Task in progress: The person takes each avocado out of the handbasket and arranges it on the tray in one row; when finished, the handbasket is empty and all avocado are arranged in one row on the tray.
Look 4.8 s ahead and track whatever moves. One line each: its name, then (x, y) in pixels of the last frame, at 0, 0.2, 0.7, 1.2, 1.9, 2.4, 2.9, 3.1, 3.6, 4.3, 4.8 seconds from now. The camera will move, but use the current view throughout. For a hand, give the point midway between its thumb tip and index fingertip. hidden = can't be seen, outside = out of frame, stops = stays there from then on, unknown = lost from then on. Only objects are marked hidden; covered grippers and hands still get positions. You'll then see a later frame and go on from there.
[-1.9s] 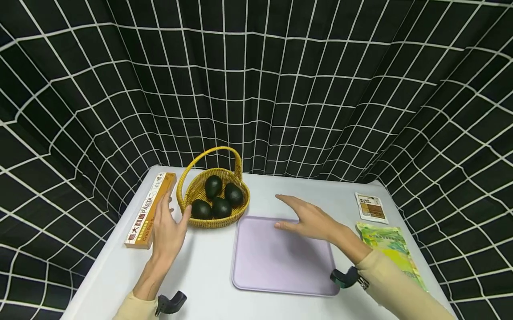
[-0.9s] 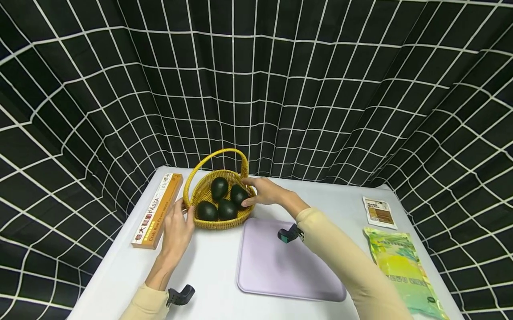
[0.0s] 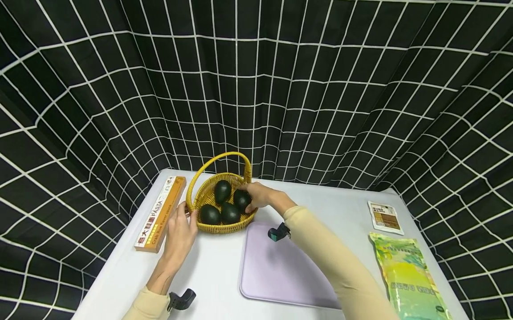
dark green avocado: (242, 201) (241, 203) (240, 203) (240, 204) (240, 202) (248, 205) (259, 226) (260, 236) (258, 251) stops
right hand: (246, 200) (243, 203) (242, 204) (242, 204) (241, 202) (248, 205) (258, 227) (259, 236) (257, 250) (254, 240) (238, 206)

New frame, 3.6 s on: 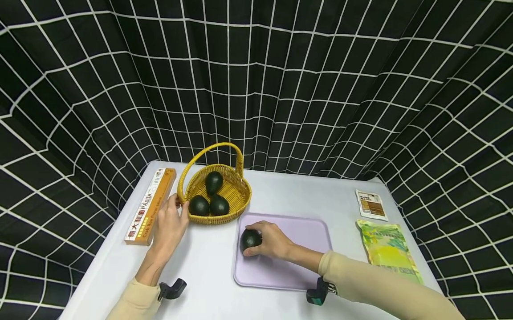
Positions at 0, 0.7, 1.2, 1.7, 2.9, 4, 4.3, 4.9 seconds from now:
dark green avocado: (219, 205) (219, 205) (219, 205) (219, 205) (222, 198) (270, 222) (274, 234) (276, 242)
right hand: (250, 240) (248, 231) (231, 198) (219, 198) (222, 198) (271, 221) (275, 234) (277, 240)

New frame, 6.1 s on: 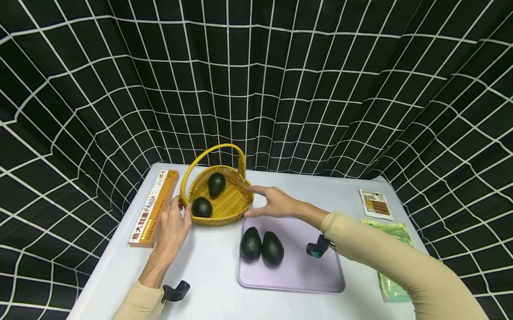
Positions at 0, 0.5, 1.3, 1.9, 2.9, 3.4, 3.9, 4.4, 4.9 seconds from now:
dark green avocado: (202, 208) (202, 208) (201, 206) (209, 200) (298, 230) (302, 246) stops
right hand: (250, 202) (217, 195) (198, 207) (208, 203) (297, 232) (300, 248) (299, 250) stops

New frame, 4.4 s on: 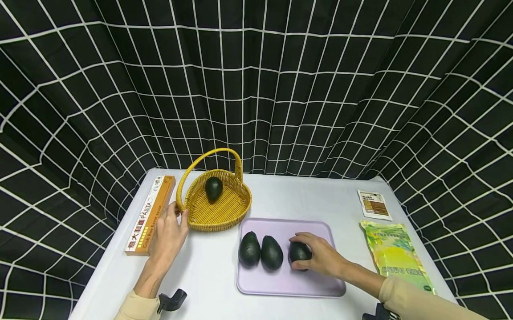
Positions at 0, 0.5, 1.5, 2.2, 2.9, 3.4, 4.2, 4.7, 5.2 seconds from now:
dark green avocado: (213, 188) (213, 188) (213, 188) (213, 188) (213, 187) (212, 189) (259, 206) (315, 231) (324, 251)
right hand: (297, 253) (295, 250) (246, 200) (216, 184) (214, 187) (214, 189) (259, 206) (316, 232) (325, 252)

